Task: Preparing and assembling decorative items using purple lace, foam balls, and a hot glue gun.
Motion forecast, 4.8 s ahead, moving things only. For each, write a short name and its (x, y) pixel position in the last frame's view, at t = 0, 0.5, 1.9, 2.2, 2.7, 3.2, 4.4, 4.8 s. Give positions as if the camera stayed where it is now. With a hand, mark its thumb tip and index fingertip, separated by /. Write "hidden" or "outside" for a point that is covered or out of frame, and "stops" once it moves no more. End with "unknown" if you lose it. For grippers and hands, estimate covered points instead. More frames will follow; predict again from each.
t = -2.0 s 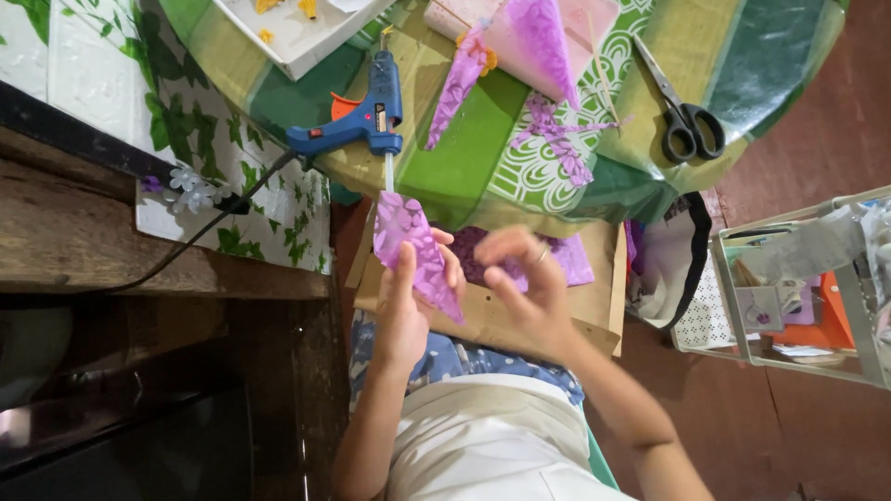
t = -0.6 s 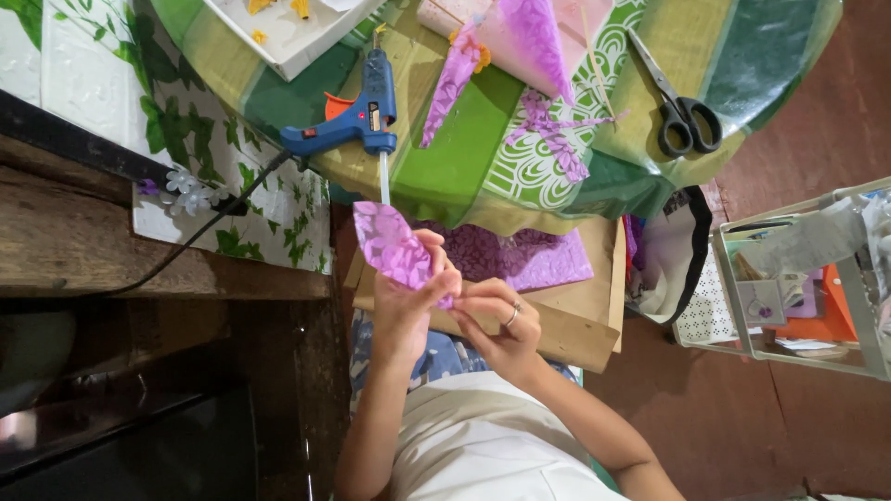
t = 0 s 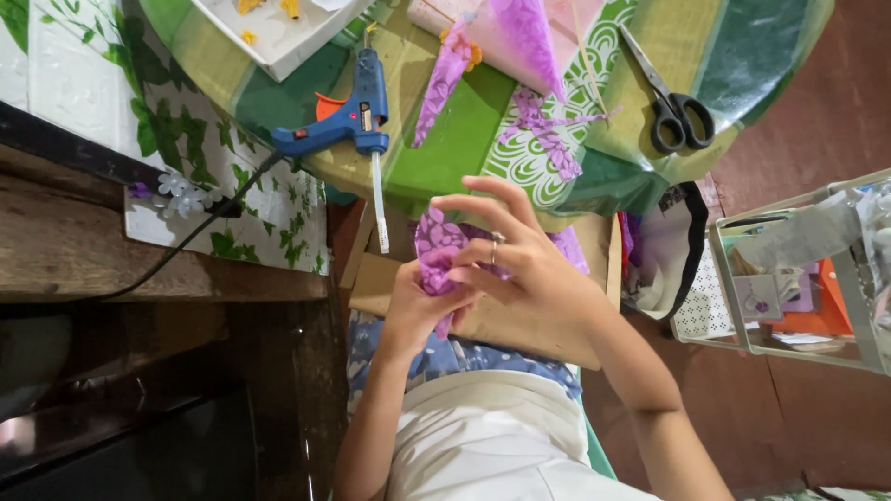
purple lace cone: (440, 259) (432, 263) (452, 308) (454, 348) (464, 357) (458, 356) (420, 258) (420, 259)
left hand: (485, 291)/(471, 278) (477, 291)/(464, 281) (501, 345)/(480, 312) (499, 369)/(486, 329) (497, 353)/(488, 330) (479, 348)/(476, 331) (449, 275)/(458, 254) (468, 302)/(461, 256)
right hand: (444, 278)/(451, 264) (513, 265)/(468, 230) (521, 323)/(518, 324) (607, 273)/(593, 285) (547, 466)/(486, 375) (466, 449)/(471, 348) (480, 295)/(476, 309) (437, 334)/(446, 327)

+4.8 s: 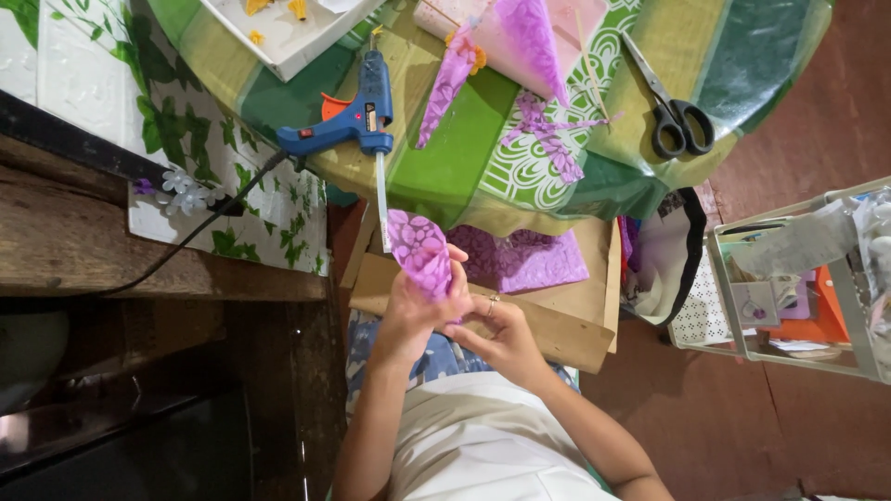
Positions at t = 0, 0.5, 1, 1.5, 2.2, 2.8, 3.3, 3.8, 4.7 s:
purple lace cone: (423, 259) (431, 254) (426, 255) (415, 248) (396, 254) (394, 251) (435, 257) (460, 264) (451, 265)
left hand: (470, 302)/(464, 257) (467, 274)/(469, 247) (447, 265)/(462, 239) (442, 261)/(451, 238) (428, 261)/(436, 241) (441, 263)/(432, 240) (444, 273)/(425, 274) (462, 289)/(427, 274) (445, 281)/(444, 288)
right hand: (439, 334)/(448, 327) (451, 326)/(455, 326) (462, 319)/(458, 340) (454, 312)/(464, 294) (449, 311)/(461, 303) (452, 316)/(447, 309) (476, 287)/(477, 265) (507, 270)/(503, 249) (508, 261)/(527, 240)

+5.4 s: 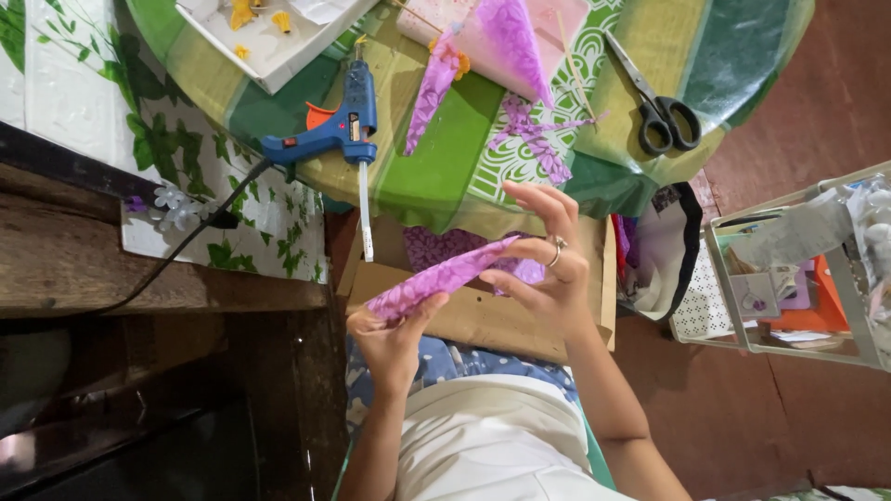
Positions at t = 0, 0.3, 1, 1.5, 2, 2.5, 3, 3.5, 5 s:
purple lace cone: (434, 281) (434, 283) (421, 272) (427, 281) (432, 277) (433, 272) (450, 270) stops
left hand: (448, 292)/(432, 283) (451, 294)/(437, 287) (426, 294)/(416, 286) (454, 288)/(428, 278) (453, 283)/(431, 278) (443, 291)/(428, 288) (453, 296)/(439, 295) (455, 288)/(437, 284) (457, 289)/(453, 265)
right hand: (475, 276)/(487, 252) (471, 280)/(495, 263) (462, 273)/(488, 247) (449, 267)/(465, 267) (468, 241)/(468, 264) (477, 248)/(467, 231) (504, 223)/(495, 234) (511, 240)/(483, 224) (504, 296)/(503, 258)

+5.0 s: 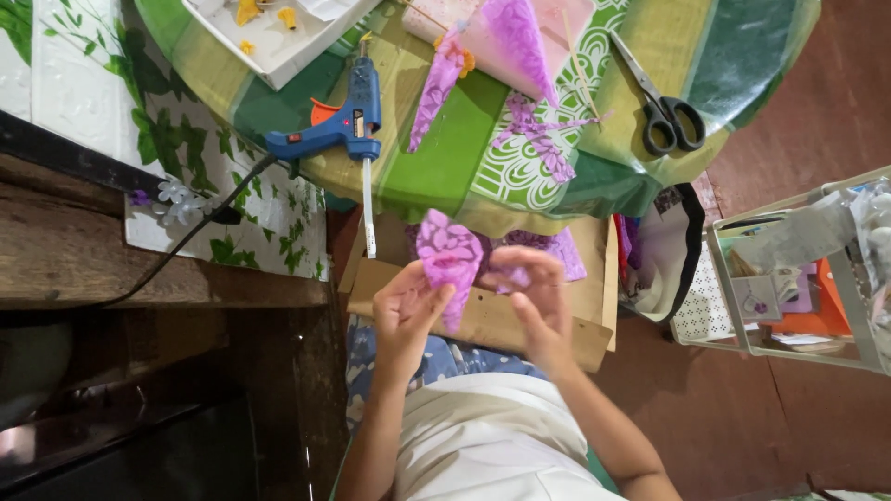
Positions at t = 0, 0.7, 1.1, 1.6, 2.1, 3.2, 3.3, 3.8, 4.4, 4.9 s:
purple lace cone: (450, 264) (444, 300) (436, 310) (440, 315) (281, 354) (281, 340) (284, 339) (337, 305) (386, 349) (366, 346)
blue hot glue gun: (348, 125) (348, 125) (348, 125) (348, 125) (344, 116) (365, 114) (365, 114) (352, 130) stops
left hand: (459, 286)/(455, 262) (478, 309)/(459, 301) (484, 316)/(452, 320) (475, 313)/(452, 326) (341, 297)/(337, 331) (337, 291)/(333, 322) (339, 290)/(335, 321) (407, 287)/(380, 307) (432, 307)/(414, 319) (418, 309)/(416, 319)
right hand: (505, 293)/(505, 256) (425, 336)/(435, 316) (421, 338)/(434, 314) (429, 337)/(439, 311) (324, 186)/(297, 151) (370, 162)/(331, 159) (376, 160)/(335, 160) (375, 181)/(340, 176) (407, 197)/(372, 196) (435, 204)/(408, 203)

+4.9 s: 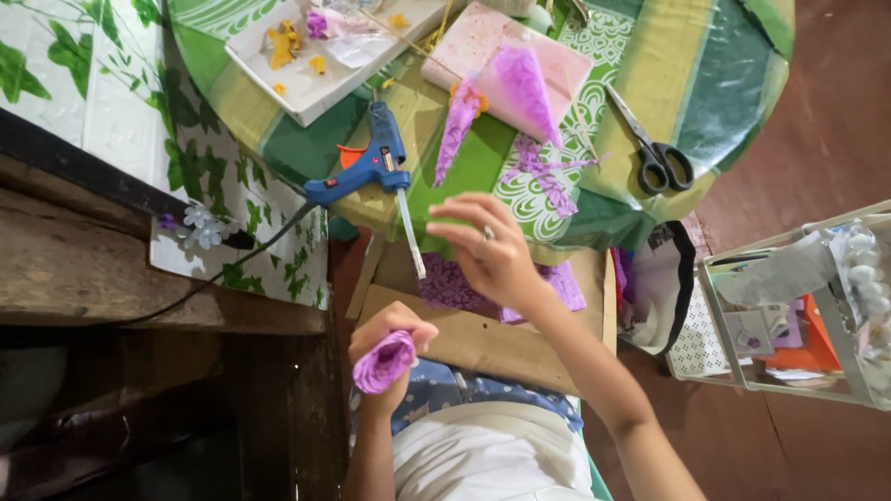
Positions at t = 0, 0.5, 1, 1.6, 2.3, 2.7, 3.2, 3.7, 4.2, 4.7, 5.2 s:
purple lace cone: (384, 362) (391, 364) (446, 329) (530, 377) (569, 407) (562, 391) (493, 341) (474, 331) (473, 329) (519, 337) (543, 371)
white foam ball: hidden hidden hidden hidden hidden hidden hidden hidden outside (833, 360) (676, 402)
left hand: (434, 327)/(431, 338) (457, 338)/(444, 347) (500, 344)/(489, 354) (577, 369)/(583, 366) (618, 401)/(600, 392) (601, 383)/(592, 373) (539, 324)/(544, 324) (524, 318)/(528, 316) (522, 315)/(527, 314) (565, 337)/(566, 330) (584, 372)/(551, 369)
right hand: (452, 231)/(428, 229) (470, 343)/(452, 328) (516, 335)/(500, 324) (593, 356)/(577, 352) (601, 408)/(603, 378) (692, 329)/(668, 344) (881, 295)/(879, 277) (876, 263)/outside (871, 315)/(878, 306) (869, 316)/outside (688, 423)/(695, 400)

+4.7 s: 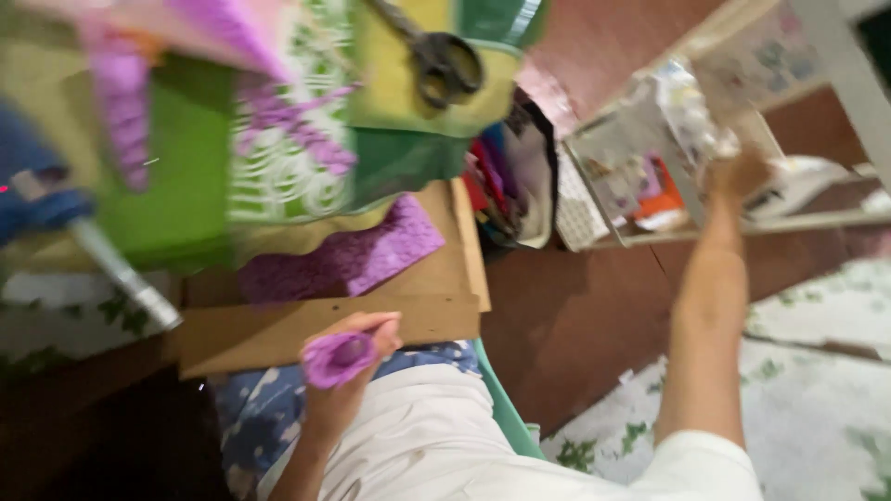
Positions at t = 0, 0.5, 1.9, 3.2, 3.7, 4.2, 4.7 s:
purple lace cone: (337, 358) (370, 395) (347, 414) (350, 375) (319, 353) (323, 339) (343, 341)
white foam ball: (688, 214) (538, 344) hidden (345, 386) (350, 371) (355, 359) (359, 347)
left hand: (394, 332)/(395, 321) (413, 379)/(381, 385) (386, 378)/(371, 397) (398, 369)/(385, 374) (374, 347)/(390, 350) (373, 325)/(386, 336) (407, 337)/(394, 345)
right hand: (721, 141)/(741, 149) (550, 365)/(555, 332) (352, 485)/(318, 426) (345, 465)/(330, 393) (694, 186)/(679, 181) (761, 133)/(756, 104) (720, 119)/(720, 99)

